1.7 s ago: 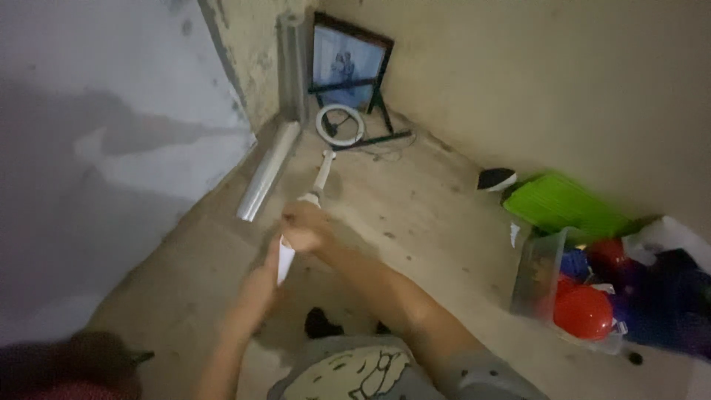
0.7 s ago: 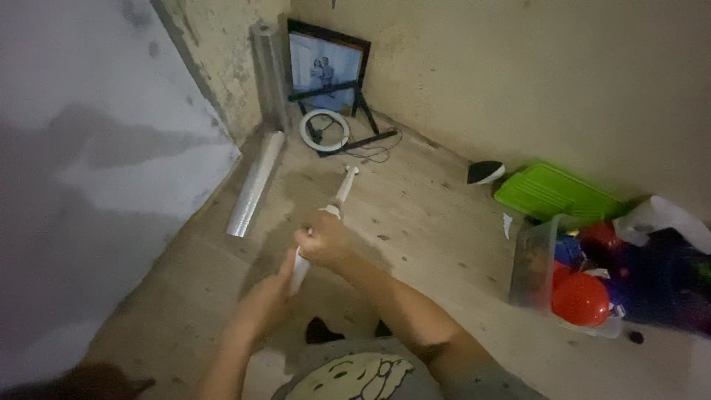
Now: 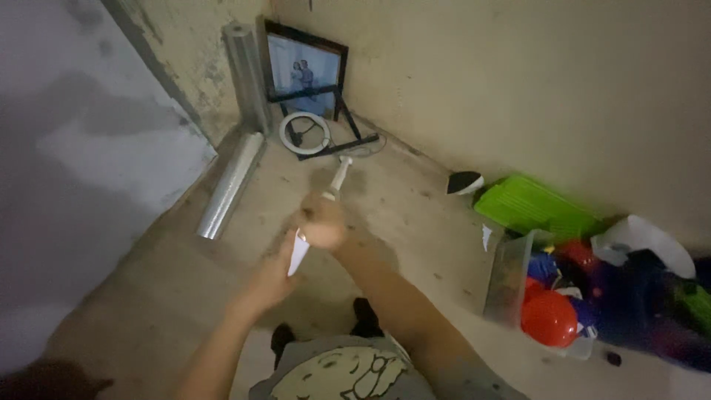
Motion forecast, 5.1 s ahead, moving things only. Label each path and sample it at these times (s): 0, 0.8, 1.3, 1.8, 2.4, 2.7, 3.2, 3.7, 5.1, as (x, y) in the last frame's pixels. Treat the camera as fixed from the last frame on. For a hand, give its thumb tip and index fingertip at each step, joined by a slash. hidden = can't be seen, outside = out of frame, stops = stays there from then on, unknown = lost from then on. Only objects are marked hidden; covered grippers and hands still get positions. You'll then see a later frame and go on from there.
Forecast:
white and copper handheld vacuum cleaner: (319, 216) (343, 203) (358, 188) (373, 194) (390, 192) (384, 184) (396, 192) (406, 202) (327, 296)
left hand: (293, 274)/(287, 224) (318, 265)/(311, 212) (331, 247)/(334, 201) (345, 253)/(346, 207) (356, 250)/(361, 199) (352, 239)/(356, 189) (363, 245)/(369, 193) (367, 254)/(381, 207) (305, 367)/(304, 328)
right hand: (300, 217)/(304, 217) (321, 205)/(326, 207) (339, 193)/(336, 196) (356, 197)/(354, 198) (372, 192)/(376, 194) (364, 184)/(366, 186) (375, 190)/(380, 192) (391, 203)/(388, 205) (313, 316)/(314, 319)

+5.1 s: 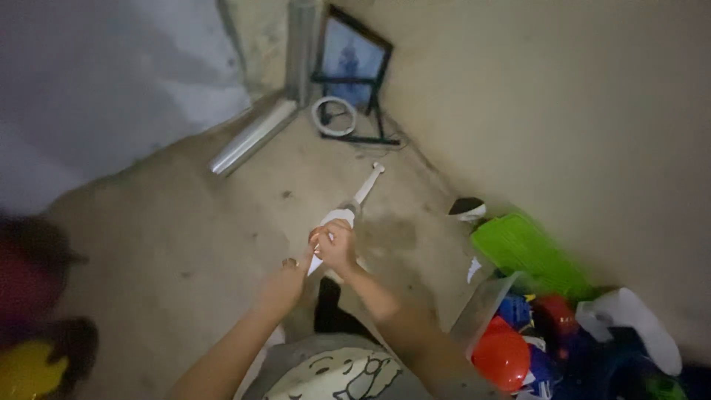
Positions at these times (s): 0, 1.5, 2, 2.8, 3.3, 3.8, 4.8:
white and copper handheld vacuum cleaner: (337, 223) (275, 236) (266, 235) (270, 204) (237, 284) (213, 302) (163, 312)
left hand: (297, 277)/(309, 243) (269, 303)/(257, 262) (269, 282)/(246, 253) (268, 236)/(266, 257) (237, 342)/(235, 365) (212, 362)/(213, 382) (171, 374)/(182, 398)
right hand: (319, 235)/(319, 238) (272, 244)/(272, 248) (264, 243)/(265, 248) (272, 195)/(267, 199) (242, 280)/(232, 286) (221, 295)/(217, 303) (173, 309)/(173, 304)

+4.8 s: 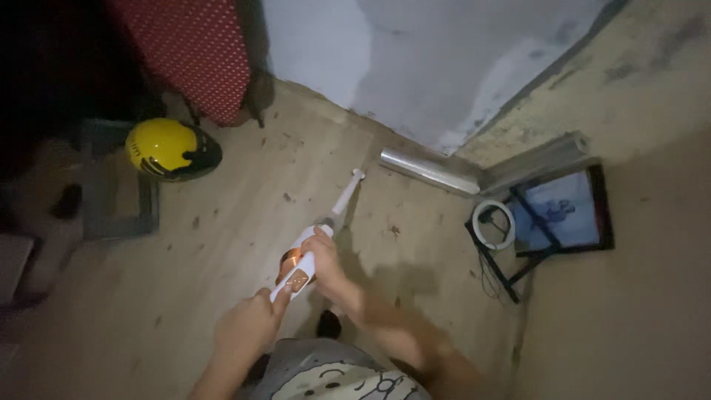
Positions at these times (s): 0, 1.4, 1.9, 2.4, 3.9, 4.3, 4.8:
white and copper handheld vacuum cleaner: (310, 242) (257, 190) (249, 195) (225, 155) (209, 165) (209, 150) (205, 162)
left hand: (287, 291)/(268, 308) (255, 228)/(248, 247) (254, 253)/(235, 208) (230, 216)/(219, 176) (220, 220)/(198, 186) (223, 208)/(197, 176) (217, 228)/(201, 197)
right hand: (310, 243)/(309, 237) (253, 200)/(249, 192) (251, 195)/(256, 200) (233, 160)/(232, 160) (228, 154)/(229, 165) (224, 139)/(229, 147) (222, 153)/(222, 161)

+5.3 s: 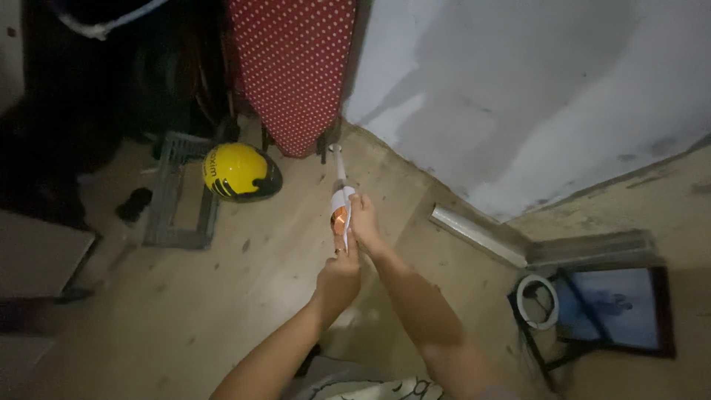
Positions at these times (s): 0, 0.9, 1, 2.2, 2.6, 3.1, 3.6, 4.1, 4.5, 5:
white and copper handheld vacuum cleaner: (342, 203) (342, 235) (340, 249) (323, 260) (325, 242) (330, 256) (332, 252) (334, 249) (331, 242) (330, 250)
left hand: (351, 263)/(347, 233) (352, 305)/(343, 261) (354, 317)/(343, 277) (342, 327)/(337, 293) (350, 334)/(330, 271) (351, 321)/(337, 282) (361, 312)/(337, 278) (365, 306)/(340, 273) (362, 297)/(338, 268) (368, 318)/(341, 281)
right hand: (355, 193)/(350, 195) (349, 219)/(348, 222) (348, 233)/(345, 236) (342, 248)/(333, 250) (333, 229)/(336, 230) (335, 239)/(332, 239) (332, 239)/(330, 240) (335, 234)/(332, 234) (331, 231)/(329, 227) (335, 242)/(333, 241)

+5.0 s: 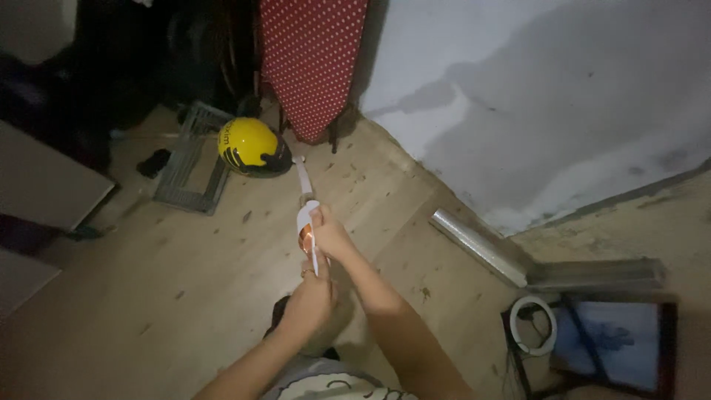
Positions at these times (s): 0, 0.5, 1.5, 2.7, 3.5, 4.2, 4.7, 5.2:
white and copper handheld vacuum cleaner: (308, 218) (294, 204) (269, 203) (242, 294) (192, 318) (135, 318) (120, 336) (111, 330)
left hand: (334, 288)/(312, 247) (316, 272)/(313, 242) (284, 269)/(271, 228) (236, 383)/(228, 336) outside/(183, 356) outside/(108, 370) outside/(92, 377) outside/(97, 374)
right hand: (315, 211)/(315, 212) (304, 194)/(306, 198) (289, 190)/(287, 192) (254, 279)/(254, 282) (209, 302)/(212, 302) (150, 307)/(163, 305) (146, 316)/(153, 319) (130, 320)/(143, 317)

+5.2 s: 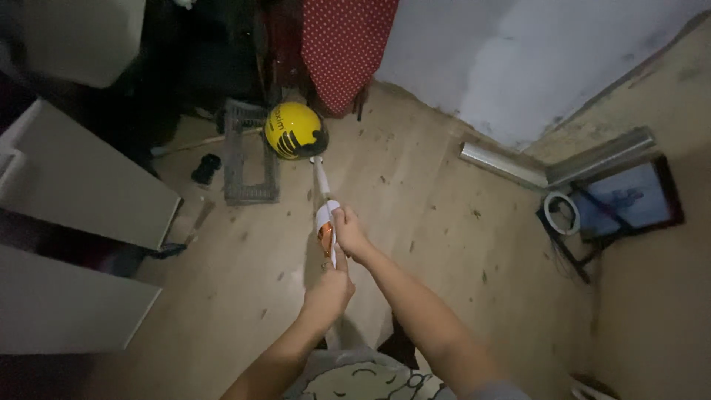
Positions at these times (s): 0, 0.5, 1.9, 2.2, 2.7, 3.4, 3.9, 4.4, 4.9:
white and copper handheld vacuum cleaner: (327, 218) (312, 237) (300, 236) (283, 256) (298, 229) (320, 242) (308, 209) (313, 231) (292, 222)
gray plastic crate frame: (251, 153) (251, 153) (251, 153) (251, 153) (251, 153) (251, 158) (237, 145) (227, 150) (227, 150)
left hand: (349, 281)/(332, 244) (332, 300)/(320, 260) (324, 300)/(312, 260) (318, 329)/(293, 278) (330, 291)/(310, 258) (371, 294)/(340, 261) (347, 256)/(322, 226) (362, 287)/(330, 254) (330, 276)/(310, 252)
right hand: (336, 209)/(333, 213) (322, 223)/(321, 229) (314, 225)/(310, 226) (299, 236)/(296, 240) (309, 226)/(307, 227) (329, 230)/(326, 234) (314, 198)/(310, 202) (320, 222)/(316, 225) (297, 212)/(298, 214)

